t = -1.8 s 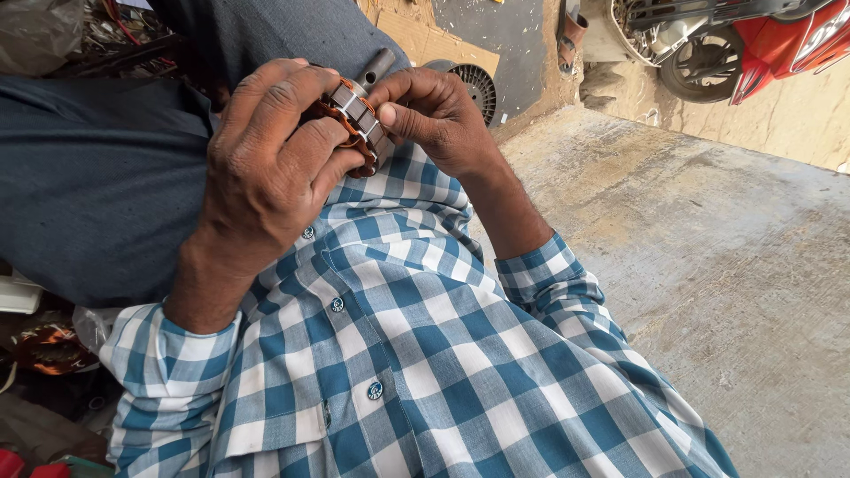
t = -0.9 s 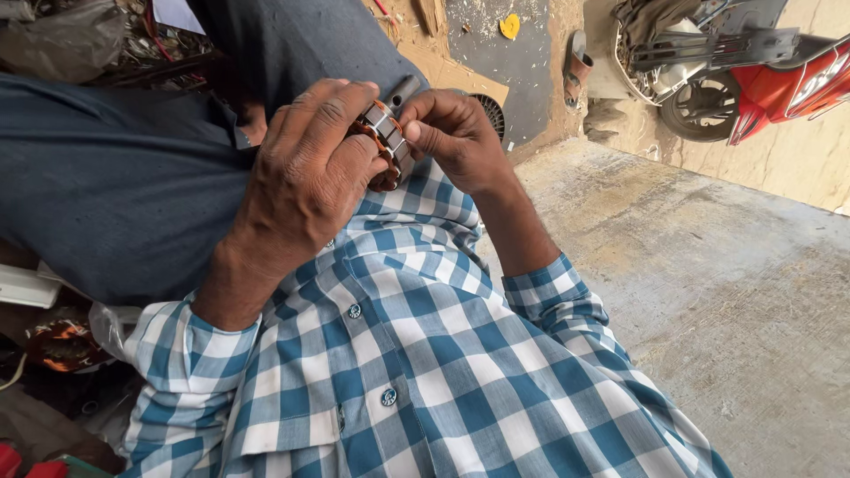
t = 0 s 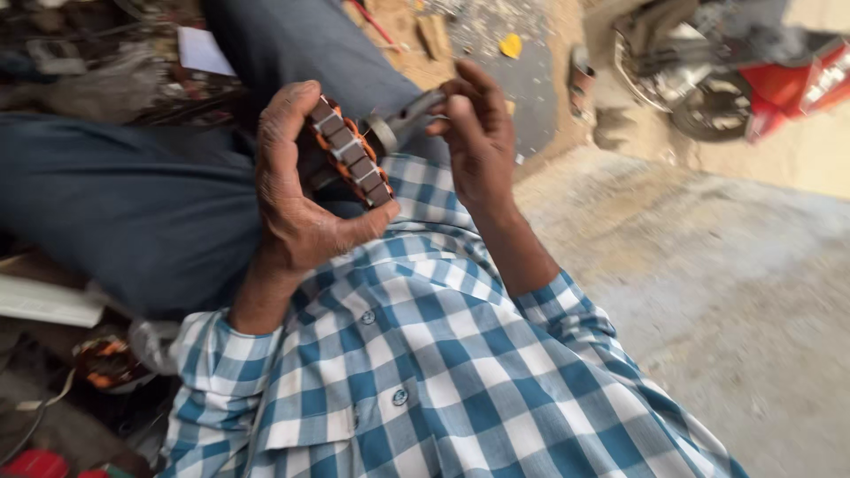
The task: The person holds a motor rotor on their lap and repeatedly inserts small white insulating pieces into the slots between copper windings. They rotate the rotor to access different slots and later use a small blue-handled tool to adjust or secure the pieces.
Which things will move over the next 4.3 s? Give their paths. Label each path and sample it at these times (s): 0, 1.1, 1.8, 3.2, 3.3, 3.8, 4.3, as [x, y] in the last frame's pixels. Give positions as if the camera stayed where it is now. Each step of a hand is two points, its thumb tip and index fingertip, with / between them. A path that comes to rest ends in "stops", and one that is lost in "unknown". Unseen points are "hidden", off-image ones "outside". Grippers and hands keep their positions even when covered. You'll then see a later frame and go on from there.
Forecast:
motor rotor with copper windings: [351, 151] [369, 126] [358, 132] [354, 134] [347, 137] [337, 144] [350, 137]
left hand: [401, 202]/[311, 89] [380, 184]/[360, 145] [355, 165]/[339, 158] [346, 184]/[318, 157] [362, 168]/[332, 153] [320, 158]/[311, 151] [349, 161]/[322, 145]
right hand: [454, 102]/[446, 68] [429, 83]/[385, 86] [411, 94]/[346, 76] [407, 103]/[340, 65] [402, 113]/[339, 61] [387, 127]/[336, 70] [404, 86]/[349, 86]

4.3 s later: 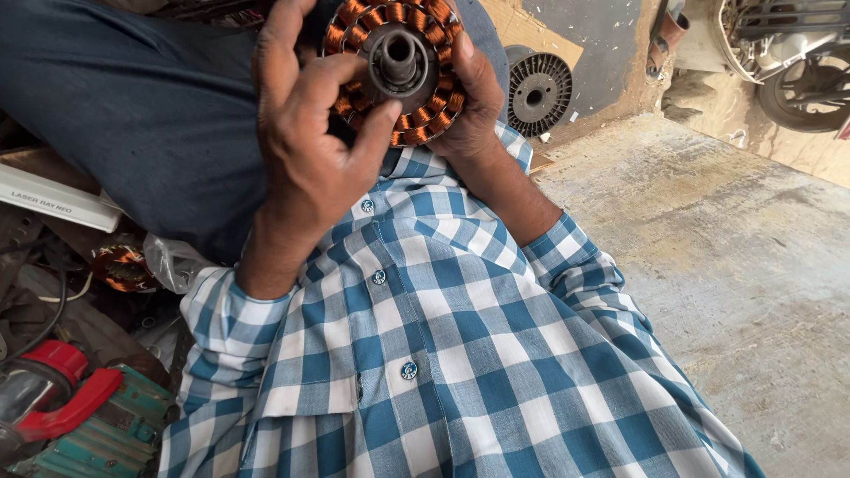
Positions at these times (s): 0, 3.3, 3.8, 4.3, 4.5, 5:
motor rotor with copper windings: [393, 70] [446, 33] [408, 28] [429, 4] [420, 15] [424, 27]
left hand: [388, 100]/[359, 76] outside unknown
right hand: [469, 13]/[402, 4] outside outside outside outside outside

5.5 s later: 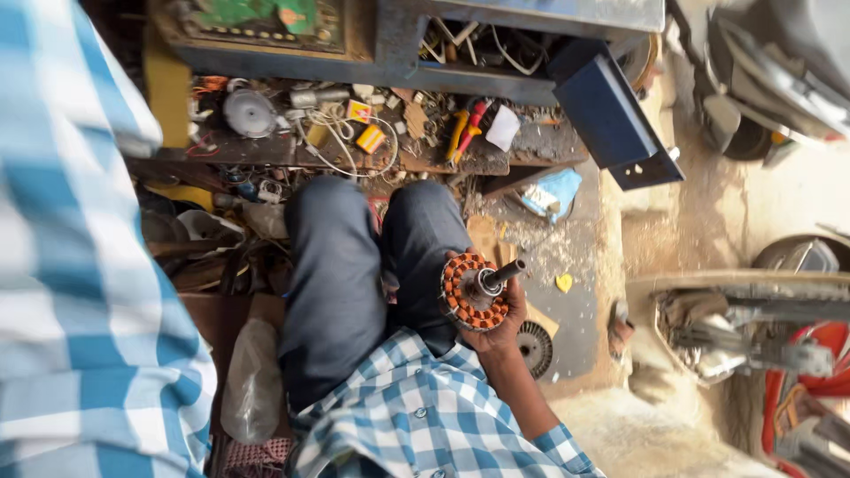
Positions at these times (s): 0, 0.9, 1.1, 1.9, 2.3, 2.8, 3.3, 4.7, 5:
motor rotor with copper windings: [475, 289] [462, 292] [460, 294] [450, 297] [453, 295] [453, 294] [459, 291] [463, 307] [464, 302]
small blue-handled screwdriver: hidden hidden [415, 290] [377, 251] [380, 255] [376, 263] [362, 296] hidden [381, 292]
left hand: [390, 237]/[391, 218] [387, 256]/[399, 242] [412, 289]/[422, 274] [437, 281]/[421, 286] [440, 287]/[425, 293] [429, 309]/[438, 312] [450, 348]/[454, 291] [439, 359]/[451, 326] [448, 344]/[457, 320]
right hand: [520, 268]/[462, 239] [510, 279]/[459, 255] [504, 281]/[454, 254] [493, 279]/[451, 272] [498, 280]/[453, 274] [499, 276]/[454, 264] [501, 277]/[459, 259] [522, 275]/[443, 255] [515, 271]/[444, 255]

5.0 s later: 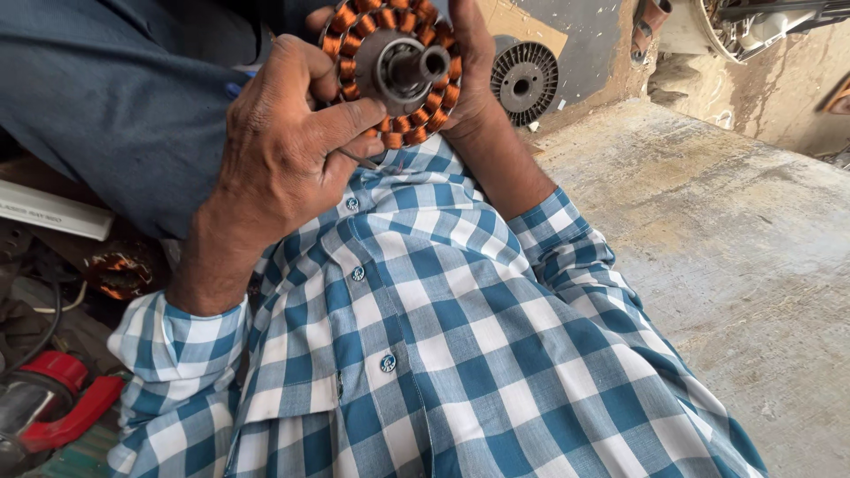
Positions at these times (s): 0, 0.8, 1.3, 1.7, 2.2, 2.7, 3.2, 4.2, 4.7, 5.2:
motor rotor with copper windings: [390, 72] [371, 64] [384, 54] [378, 49] [381, 53] [372, 41] [362, 60] [354, 89] [356, 73] [355, 76]
small blue-handled screwdriver: [242, 94] [302, 136] [212, 153] [210, 182] [255, 226] [305, 232] [256, 204] [322, 215] [324, 227] [306, 193]
left hand: [388, 144]/[388, 105] [403, 131]/[388, 109] [136, 95]/[132, 54] [230, 187]/[219, 134] [300, 198]/[284, 185] [348, 194]/[336, 193] [299, 172]/[279, 162] [359, 173]/[345, 174] [355, 179]/[343, 170] [351, 162]/[337, 152]
right hand: outside outside outside outside outside outside outside [410, 24]/[375, 17] [419, 9]/[364, 13] [418, 12]/[359, 11]

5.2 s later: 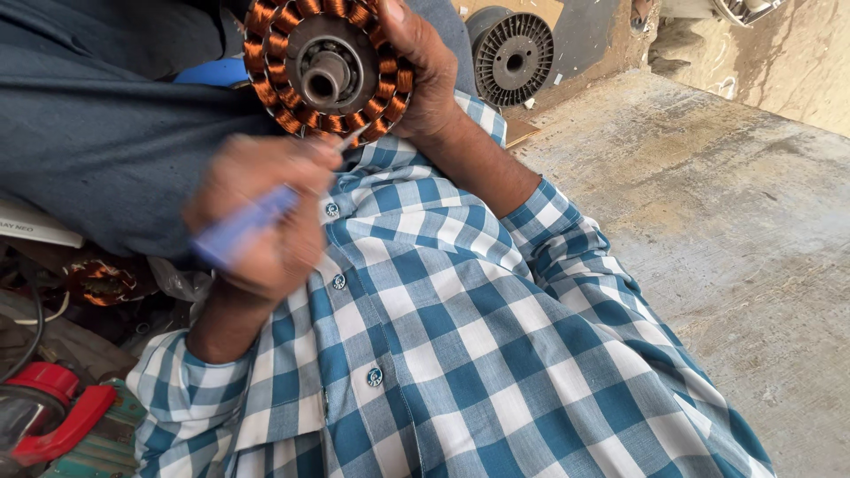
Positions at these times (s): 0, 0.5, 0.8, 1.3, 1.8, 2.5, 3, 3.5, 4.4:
motor rotor with copper windings: [328, 66] [322, 64] [324, 60] [323, 62] [323, 66] [312, 68] [381, 97] [331, 58] [326, 55]
small blue-handled screwdriver: [276, 203] [359, 248] [314, 224] [319, 219] [390, 244] [159, 84] [339, 105] [240, 213] [283, 215]
left hand: [325, 166]/[307, 157] [383, 202]/[375, 187] [361, 176]/[340, 169] [361, 171]/[335, 170] [395, 199]/[391, 175] [200, 59]/[221, 22] [367, 57]/outside [308, 153]/[295, 154] [333, 155]/[326, 155]
right hand: outside outside outside outside outside [397, 7]/outside outside [410, 28]/outside outside

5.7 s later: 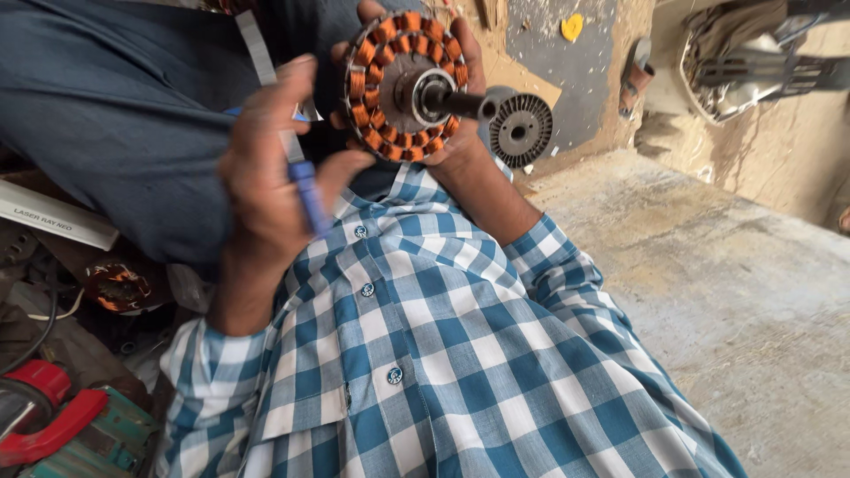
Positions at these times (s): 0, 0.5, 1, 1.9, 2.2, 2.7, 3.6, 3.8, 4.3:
motor rotor with copper windings: [405, 88] [398, 97] [369, 116] [329, 123] [318, 125] [343, 142] [364, 133] [372, 126] [354, 145]
small blue-handled screwdriver: [300, 173] [366, 148] [372, 216] hidden hidden [184, 203] [360, 173] [372, 156] hidden
left hand: [359, 150]/[300, 82] [368, 101]/[369, 99] [414, 178]/[387, 164] unknown
right hand: [465, 4]/[354, 1] [462, 14]/[351, 11] [437, 16]/[309, 53] [375, 111]/[402, 1] [341, 160]/[342, 104] [356, 201]/[360, 129] [361, 83]/[355, 46] [358, 73]/[354, 51] [350, 96]/[348, 77]

